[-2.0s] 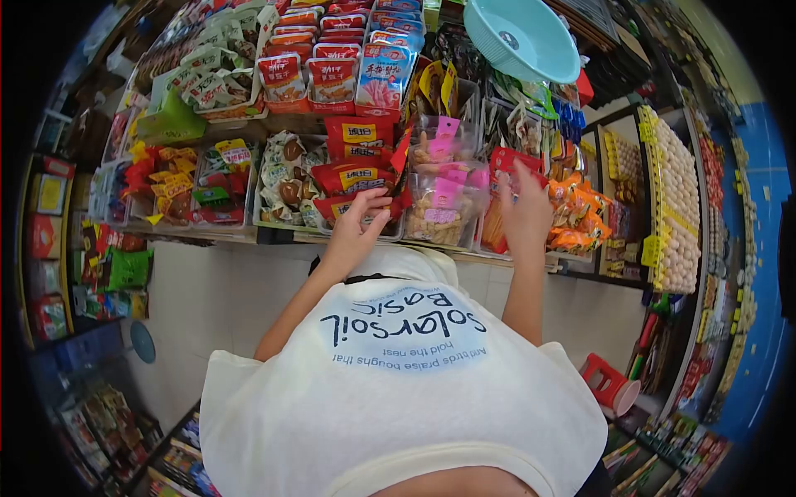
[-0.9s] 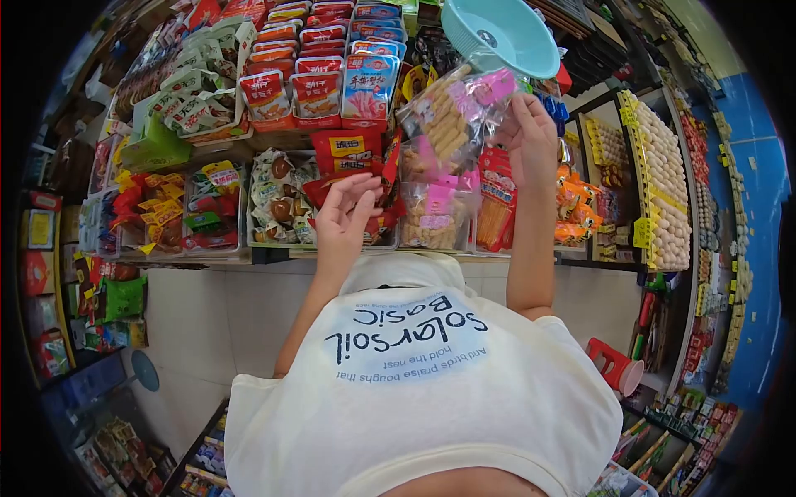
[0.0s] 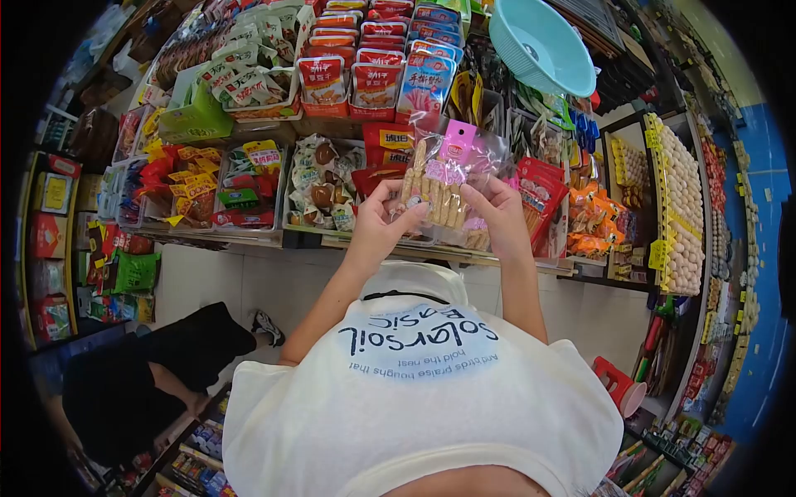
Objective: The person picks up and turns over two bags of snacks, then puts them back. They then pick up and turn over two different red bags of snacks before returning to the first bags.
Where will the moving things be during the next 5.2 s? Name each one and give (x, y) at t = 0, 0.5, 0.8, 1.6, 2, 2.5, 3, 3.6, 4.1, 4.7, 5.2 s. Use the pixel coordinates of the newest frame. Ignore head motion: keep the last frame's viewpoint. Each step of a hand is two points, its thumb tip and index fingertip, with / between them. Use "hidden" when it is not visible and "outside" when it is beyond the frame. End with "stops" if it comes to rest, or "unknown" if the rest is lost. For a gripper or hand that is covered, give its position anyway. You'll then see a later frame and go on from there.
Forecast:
clear snack-stick bag with pink label: (448, 178) (405, 167) (406, 154) (424, 160) (434, 170) (434, 171) (396, 147) (404, 152) (403, 157) (414, 170) (487, 233)
clear snack-stick bag with pink label: (474, 235) (474, 235) (477, 215) (527, 198) (516, 197) (508, 194) (563, 165) (480, 216) (475, 219) (479, 213) (493, 217)
left hand: (423, 206)/(416, 188) (394, 188)/(390, 175) (392, 175)/(390, 165) (398, 171)/(405, 168) (408, 177)/(415, 172) (411, 180)/(418, 173) (372, 159)/(382, 158) (378, 169)/(387, 165) (379, 171)/(387, 163) (390, 182)/(396, 174) (451, 261)/(457, 238)
right hand: (464, 189)/(459, 180) (505, 197)/(507, 189) (477, 226)/(516, 211) (547, 198)/(537, 195) (539, 195)/(529, 191) (535, 191)/(522, 190) (582, 169)/(578, 166) (486, 225)/(490, 218) (479, 230)/(489, 221) (476, 234)/(483, 215) (505, 246)/(514, 228)

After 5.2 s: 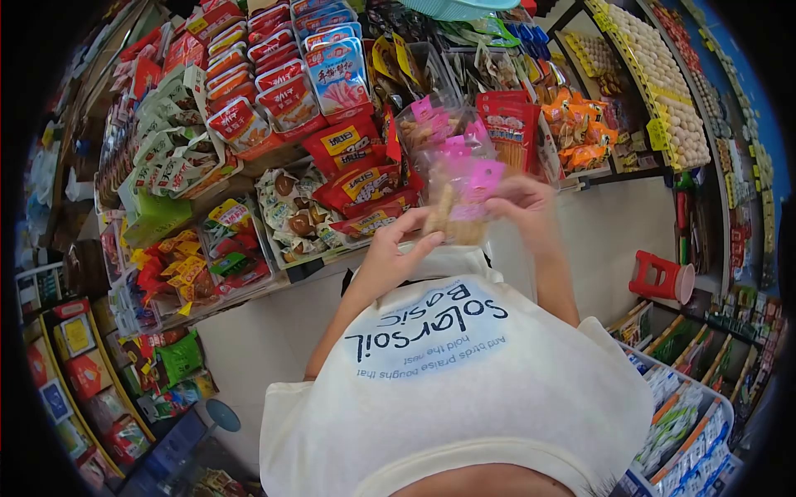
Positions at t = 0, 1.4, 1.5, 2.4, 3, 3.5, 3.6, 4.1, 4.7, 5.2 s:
clear snack-stick bag with pink label: (465, 199) (495, 46) (488, 43) (439, 94) (433, 110) stops
clear snack-stick bag with pink label: (450, 159) (450, 159) (450, 159) (450, 159) (450, 159) (450, 159) (450, 159) (453, 174) (454, 175) (458, 177)
left hand: (441, 242)/(439, 214) (471, 114)/(449, 86) (464, 111)/(434, 93) (474, 144)/(442, 146) (445, 162)/(434, 151) (466, 211)/(461, 186) (464, 215)/(462, 183) (445, 202)/(445, 172) stops
right hand: (491, 203)/(493, 180) (513, 46)/(512, 39) (504, 45)/(503, 37) (453, 85)/(448, 83) (455, 99)/(456, 79) (482, 125)/(479, 103) (476, 152)/(470, 125) (464, 168)/(448, 140) (446, 146)/(434, 107) (477, 157)/(474, 146)

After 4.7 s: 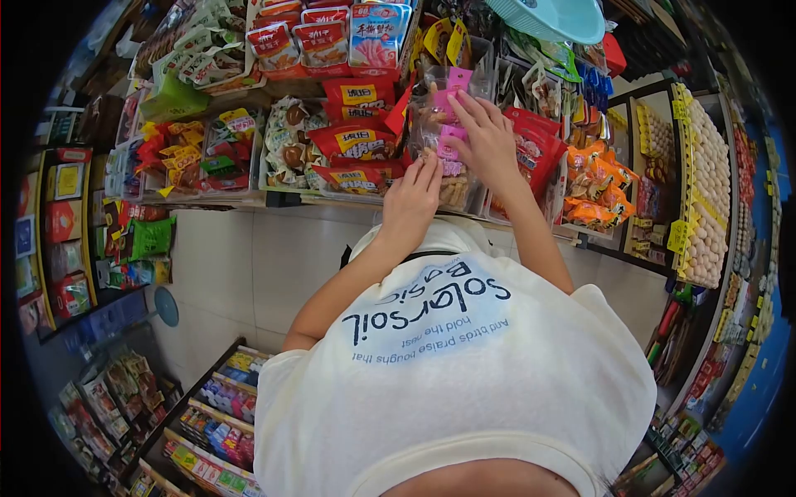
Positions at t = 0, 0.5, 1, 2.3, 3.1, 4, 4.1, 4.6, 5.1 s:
left hand: (430, 195)/(437, 165) (432, 194)/(439, 166) (428, 202)/(434, 179) (407, 210)/(405, 199) (412, 210)/(409, 200) (434, 200)/(427, 208) (432, 198)/(425, 207) (397, 204)/(391, 215) (330, 217)/(322, 205)
right hand: (452, 139)/(455, 98) (475, 161)/(476, 149) (462, 181)/(460, 165) (448, 195)/(435, 168) (453, 190)/(446, 161) (458, 203)/(449, 162) (457, 204)/(448, 163) (455, 197)/(446, 163) (406, 192)/(414, 173)

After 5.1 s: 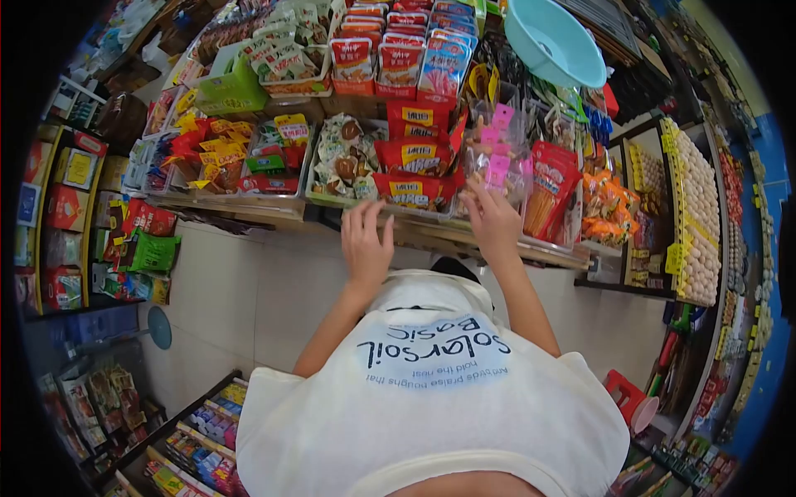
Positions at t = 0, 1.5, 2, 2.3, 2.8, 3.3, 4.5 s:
red and yellow rice cracker bag: (413, 193) (426, 193) (385, 207) (379, 203) (396, 190) stops
left hand: (390, 221)/(384, 208) (370, 213)/(372, 201) (372, 238)/(372, 221) (363, 235)/(363, 220) (390, 245)/(388, 231) stops
right hand: (464, 201)/(472, 184) (458, 195)/(455, 192) (397, 236)/(404, 225) (384, 234)/(393, 215) (406, 227)/(411, 216) stops

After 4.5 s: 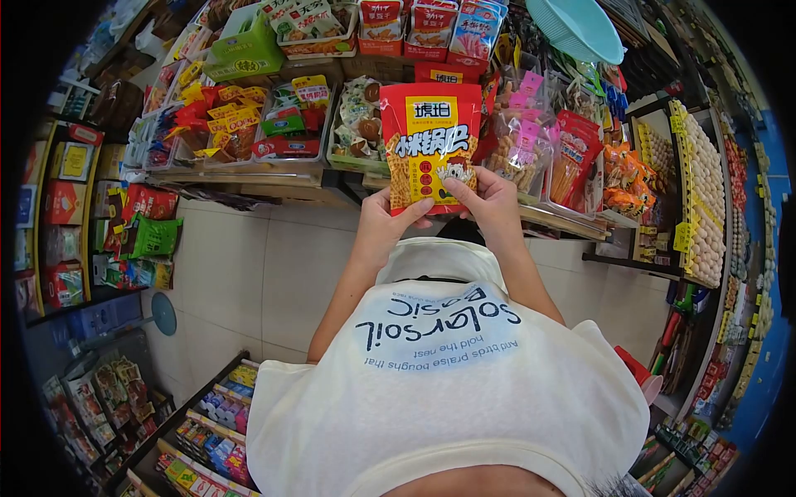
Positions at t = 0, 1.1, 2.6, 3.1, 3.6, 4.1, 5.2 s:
red and yellow rice cracker bag: (430, 148) (497, 134) (460, 152) (465, 160) (473, 173) (478, 173) (468, 175)
left hand: (429, 203)/(425, 191) (419, 187)/(436, 185) (452, 179)/(449, 181) (452, 176)/(453, 180) (458, 188)/(459, 189) (461, 189)/(462, 191) (451, 187)/(453, 192)
right hand: (448, 182)/(448, 174) (504, 168)/(485, 172) (468, 187)/(446, 212) (471, 193)/(432, 217) (477, 206)/(437, 226) (482, 208)/(442, 226) (478, 206)/(429, 221)

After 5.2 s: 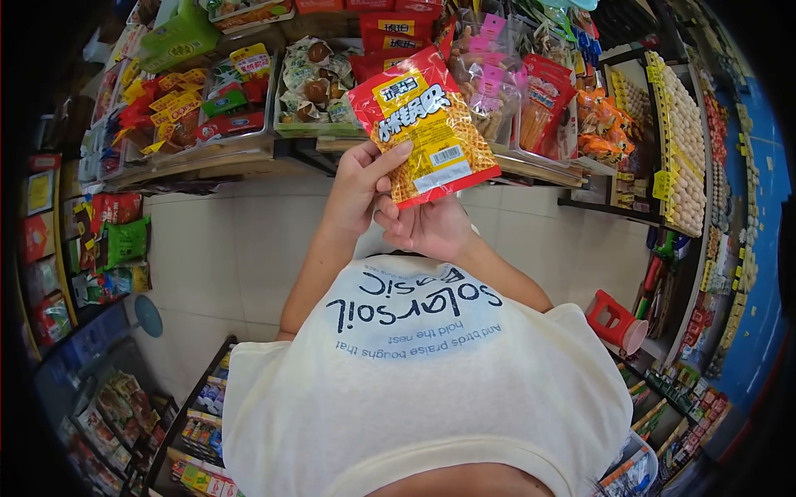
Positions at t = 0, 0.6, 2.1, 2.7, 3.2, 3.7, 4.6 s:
red and yellow rice cracker bag: (422, 128) (423, 128) (453, 116) (479, 114) (465, 55) (487, 47) (401, 39)
left hand: (403, 143)/(407, 148) (405, 143)/(410, 149) (438, 135)/(447, 137) (468, 131)/(470, 136) (454, 69)/(455, 80) (478, 61)/(475, 70) (398, 52)/(398, 47)
right hand: (436, 161)/(382, 184) (431, 165)/(382, 184) (457, 156)/(425, 176) (479, 150)/(450, 167) (473, 95)/(437, 115) (493, 80)/(459, 101) (426, 50)/(434, 35)

